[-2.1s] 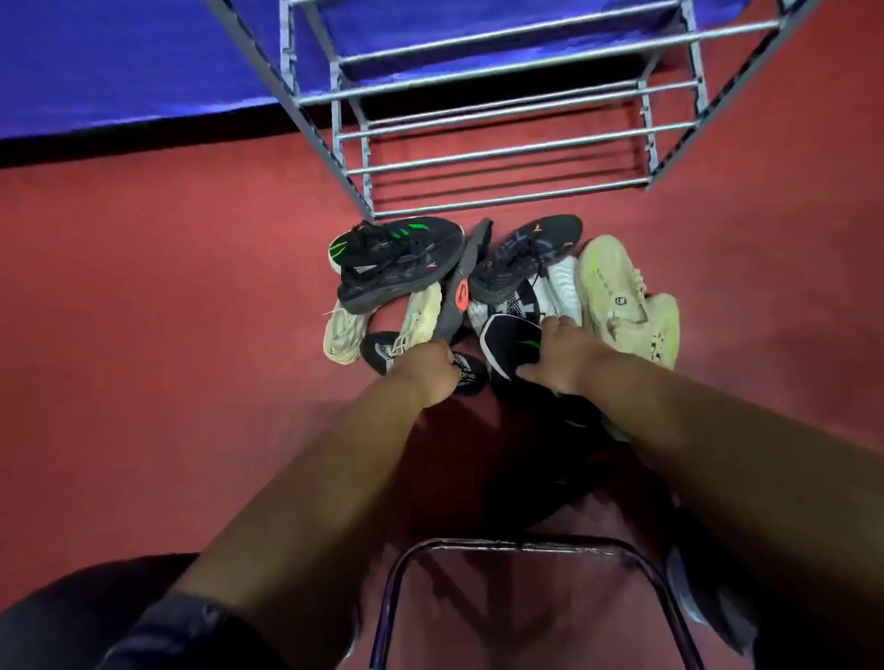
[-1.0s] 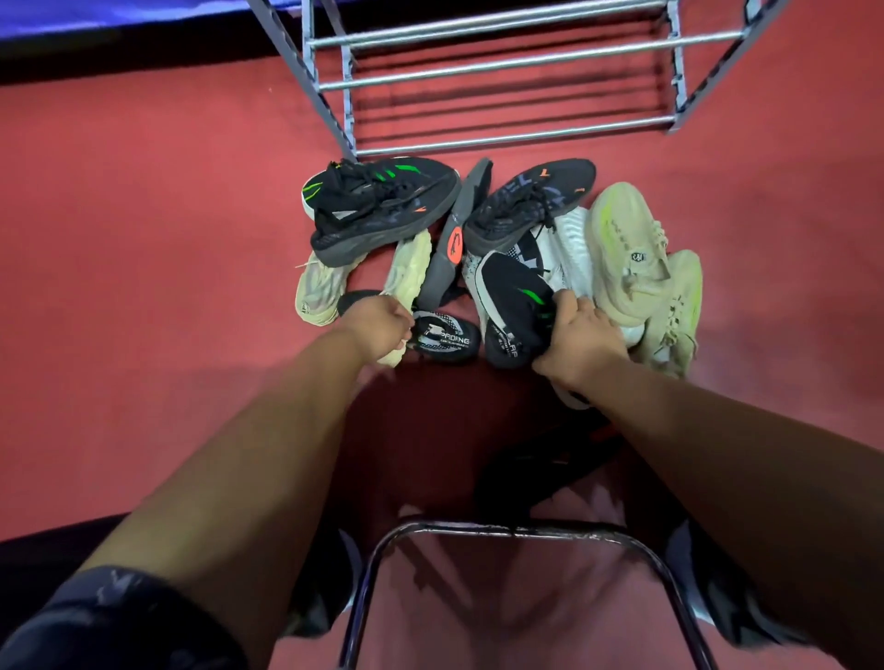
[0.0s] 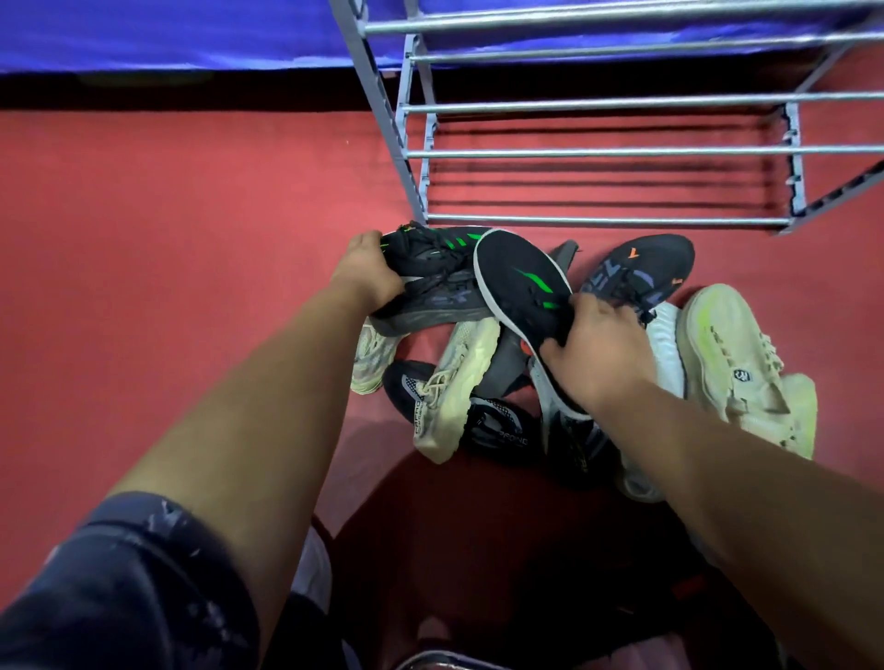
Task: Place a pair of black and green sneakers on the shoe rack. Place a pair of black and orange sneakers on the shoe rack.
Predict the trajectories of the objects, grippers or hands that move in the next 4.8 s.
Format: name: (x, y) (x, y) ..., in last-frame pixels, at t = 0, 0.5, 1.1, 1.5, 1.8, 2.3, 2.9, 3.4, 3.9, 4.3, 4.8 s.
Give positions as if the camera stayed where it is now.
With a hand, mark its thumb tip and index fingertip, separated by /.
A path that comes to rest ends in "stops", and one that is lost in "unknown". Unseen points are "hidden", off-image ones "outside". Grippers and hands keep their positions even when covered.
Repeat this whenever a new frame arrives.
black and green sneaker: (528, 293) (538, 308) (543, 307) (557, 317) (595, 359) (851, 382) (587, 233) (558, 139) (542, 148) (545, 173) (545, 173)
black and green sneaker: (432, 250) (449, 253) (447, 265) (418, 302) (436, 371) (578, 591) (498, 229) (481, 130) (479, 141) (474, 170) (474, 170)
left hand: (395, 286)/(377, 245) (420, 302)/(392, 251) (424, 338)/(396, 267) (445, 350)/(367, 312) (482, 462)/(425, 436) outside (513, 291)/(454, 270) (497, 181)/(461, 200) (495, 192)/(469, 219) (497, 288)/(489, 282) (546, 473)/(558, 481)
right hand: (548, 338)/(576, 306) (539, 392)/(594, 313) (548, 394)/(594, 312) (571, 393)/(603, 334) (592, 464)/(646, 389) outside (596, 308)/(636, 258) (553, 189)/(587, 174) (529, 189)/(560, 197) (578, 271)/(588, 260) (598, 469)/(588, 465)

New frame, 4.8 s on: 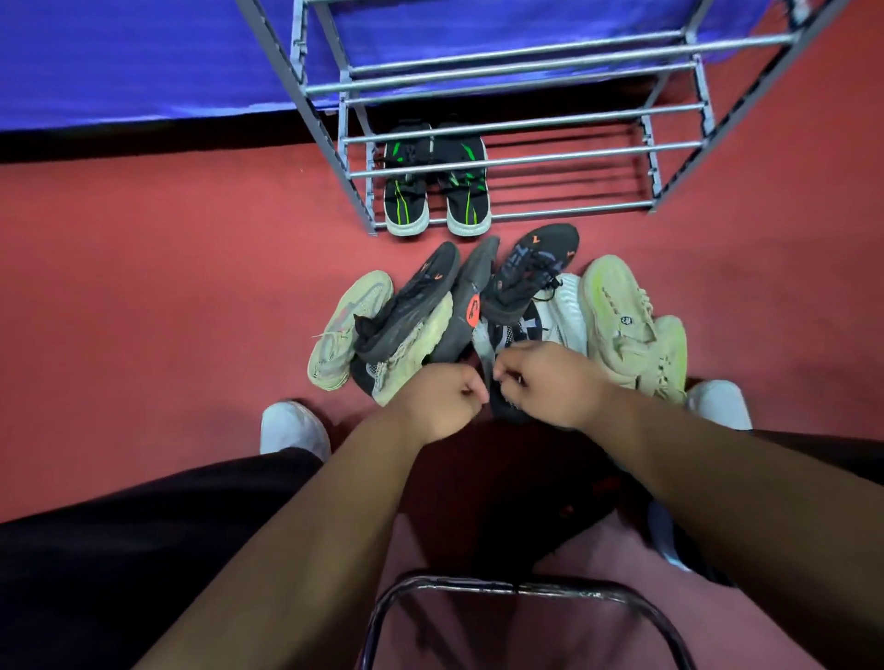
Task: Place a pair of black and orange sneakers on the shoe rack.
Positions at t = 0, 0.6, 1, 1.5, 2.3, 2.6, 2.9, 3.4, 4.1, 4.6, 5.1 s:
black and orange sneaker: (410, 301) (419, 288) (419, 289) (418, 291) (471, 284) (471, 284) (518, 301) (525, 304) (537, 296) (605, 260) (600, 180)
black and orange sneaker: (530, 269) (532, 270) (536, 263) (545, 262) (511, 254) (468, 288) (473, 294) (471, 295) (472, 290) (495, 229) (517, 178)
left hand: (474, 397)/(484, 402) (409, 340)/(362, 331) (411, 345)/(373, 334) (436, 324)/(414, 336) (452, 358)/(466, 354) (421, 330)/(430, 333) (470, 331)/(455, 333) (489, 371)/(451, 329) (509, 344)/(464, 327) (520, 276)/(492, 288) (540, 219)/(498, 215)
right hand: (505, 383)/(502, 385) (515, 297)/(540, 293) (472, 303)/(522, 261) (505, 279)/(529, 280) (479, 314)/(532, 265) (439, 355)/(480, 300) (513, 325)/(533, 300) (493, 366)/(550, 314) (524, 346)/(547, 346) (600, 300)/(617, 304) (598, 233)/(616, 219)

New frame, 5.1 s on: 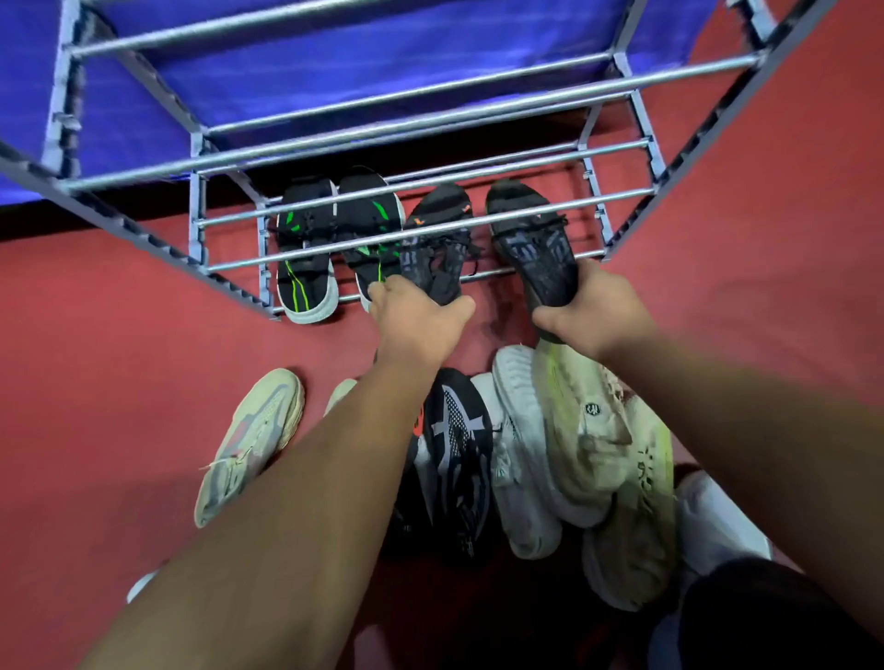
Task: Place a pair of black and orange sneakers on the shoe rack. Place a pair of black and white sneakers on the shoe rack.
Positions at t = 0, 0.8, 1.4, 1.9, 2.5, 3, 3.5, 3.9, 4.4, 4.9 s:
black and orange sneaker: (533, 249) (508, 199) (513, 215) (519, 221) stops
black and orange sneaker: (437, 243) (442, 204) (443, 224) (440, 237) stops
black and white sneaker: (457, 459) (457, 459) (457, 459) (457, 459) (457, 459) (453, 436) (461, 439) (463, 413) (454, 423) (431, 426)
black and red sneaker: (400, 372) (400, 372) (400, 372) (400, 372) (400, 372) (409, 386) (407, 380) (386, 387) (299, 412) (295, 421)
left hand: (464, 302)/(414, 296) (475, 240)/(423, 246) (452, 307)/(433, 279) (368, 417)/(381, 405) (342, 589)/(342, 562) (383, 511)/(375, 470) (402, 479)/(372, 438) (342, 449)/(335, 439) (273, 496)/(276, 477) (347, 493)/(278, 503)
right hand: (540, 314)/(561, 290) (508, 250)/(539, 228) (531, 285)/(552, 255) (511, 382)/(515, 383) (480, 564)/(498, 542) (415, 516)/(487, 453) (446, 509)/(506, 430) (454, 472)/(505, 407) (456, 484)/(506, 415) (426, 487)/(443, 430)

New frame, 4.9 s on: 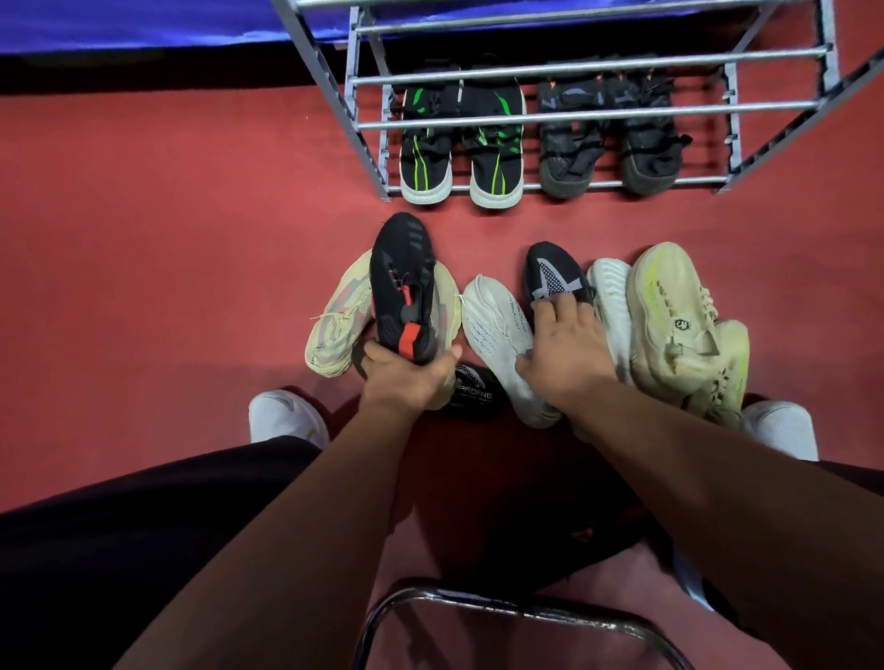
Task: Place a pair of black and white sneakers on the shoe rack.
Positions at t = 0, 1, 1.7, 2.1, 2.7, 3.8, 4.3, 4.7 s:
black and white sneaker: (470, 390) (424, 400) (520, 324) (496, 305) (494, 298) (392, 98) (395, 21) (397, 18)
black and white sneaker: (557, 287) (554, 312) (554, 312) (563, 301) (565, 295) (557, 69) outside outside
beige sneaker with gray stripe: (443, 315) (418, 314) (419, 326) stops
left hand: (455, 346)/(385, 350) (395, 366)/(352, 361) (459, 344)/(460, 359) (517, 359)/(494, 351) (522, 371)/(459, 343) (428, 187)/(385, 183) (426, 98)/(378, 94) (426, 83)/(353, 50)
right hand: (520, 356)/(542, 313) (452, 457)/(465, 400) (519, 383)/(555, 348) (540, 360)/(574, 320) (535, 368)/(591, 294) (534, 195)/(580, 131) (476, 88)/(528, 49) (456, 84)/(508, 57)

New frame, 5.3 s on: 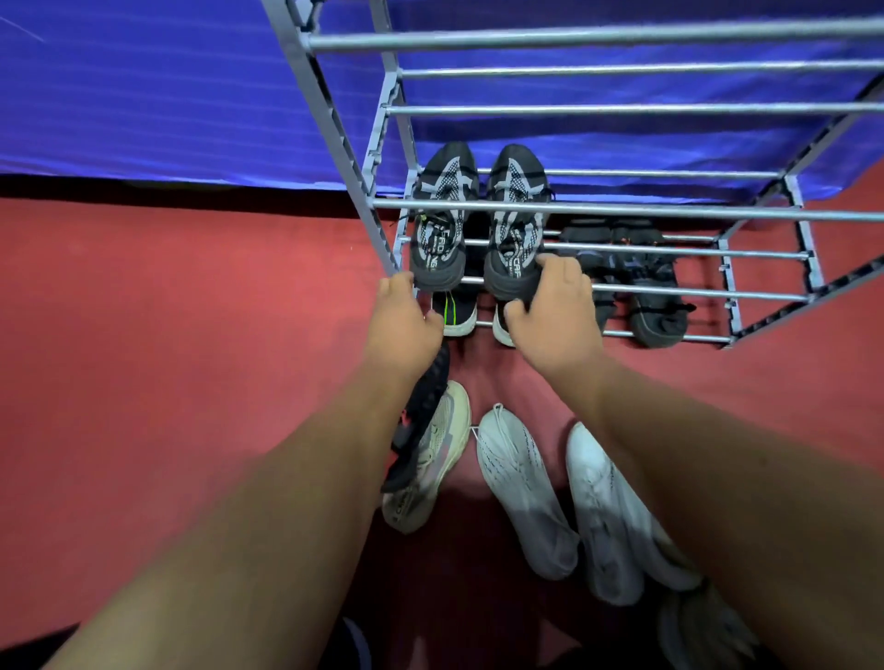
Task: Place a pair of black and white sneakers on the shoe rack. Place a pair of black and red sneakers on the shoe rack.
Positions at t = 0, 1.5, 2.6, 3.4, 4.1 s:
black and red sneaker: (418, 414) (555, 460) (552, 460) (554, 457) (462, 434)
black and red sneaker: outside outside outside (610, 599) (552, 466)
tan sneaker with round logo: hidden (689, 472) (656, 441) stops
left hand: (429, 316)/(413, 285) (549, 539)/(512, 492) (552, 551)/(502, 465) (554, 553)/(506, 494) (478, 510)/(453, 499)
right hand: (518, 303)/(540, 268) (685, 541)/(716, 515) outside/(609, 644) (682, 576)/(642, 564) (600, 505)/(587, 511)

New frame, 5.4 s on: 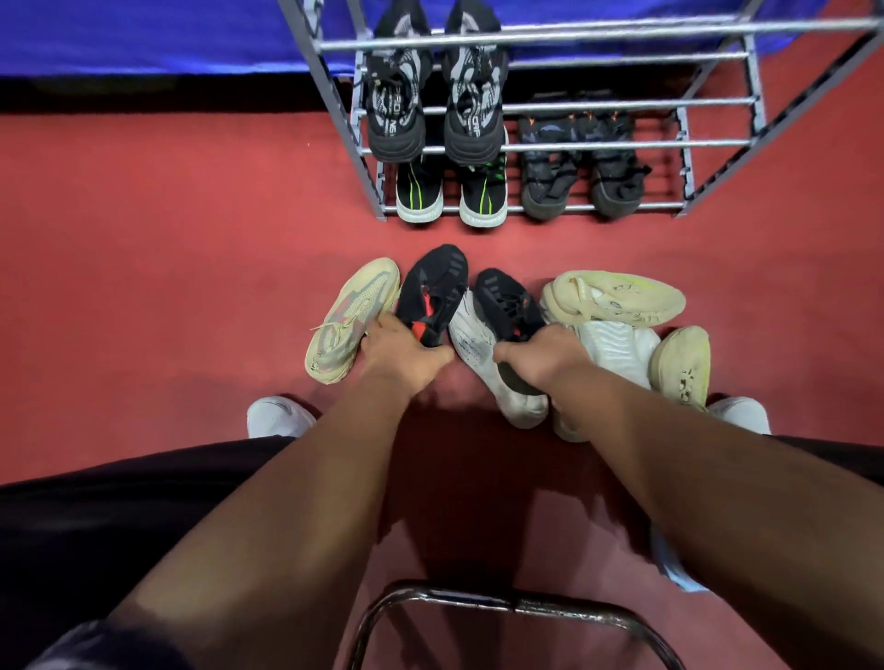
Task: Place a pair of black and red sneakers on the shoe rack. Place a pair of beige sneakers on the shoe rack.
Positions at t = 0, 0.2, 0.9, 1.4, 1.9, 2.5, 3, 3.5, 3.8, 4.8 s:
black and red sneaker: (431, 294) (428, 297) (567, 157) (566, 74) (556, 56) (558, 72) (547, 105) stops
black and red sneaker: (511, 318) (523, 329) (703, 175) (681, 69) (660, 52) (650, 70) (640, 94) (640, 94) (640, 94) hidden
beige sneaker with gray stripe: (351, 318) (351, 318) (351, 318) (351, 318) (351, 318) (351, 318) (351, 318) (351, 318) (362, 309) (367, 327)
beige sneaker with gray stripe: (414, 329) (414, 329) (414, 329) (414, 329) (414, 329) (414, 329) (414, 329) (414, 329) (414, 329) (407, 312)
left hand: (450, 349)/(395, 327) (455, 346)/(421, 346) (590, 223)/(507, 213) (592, 144)/(519, 104) (586, 120)/(522, 99) (561, 174)/(511, 109) (464, 290)/(453, 289) (387, 373)/(381, 372) (359, 351)/(337, 337) (363, 377)/(328, 364)
right hand: (493, 352)/(518, 356) (512, 358)/(538, 360) (682, 245)/(710, 253) (660, 150)/(685, 154) (632, 112)/(663, 111) (626, 144)/(669, 128) (549, 261)/(557, 245) (471, 368)/(471, 355) (440, 375)/(439, 367) (395, 378)/(425, 310)

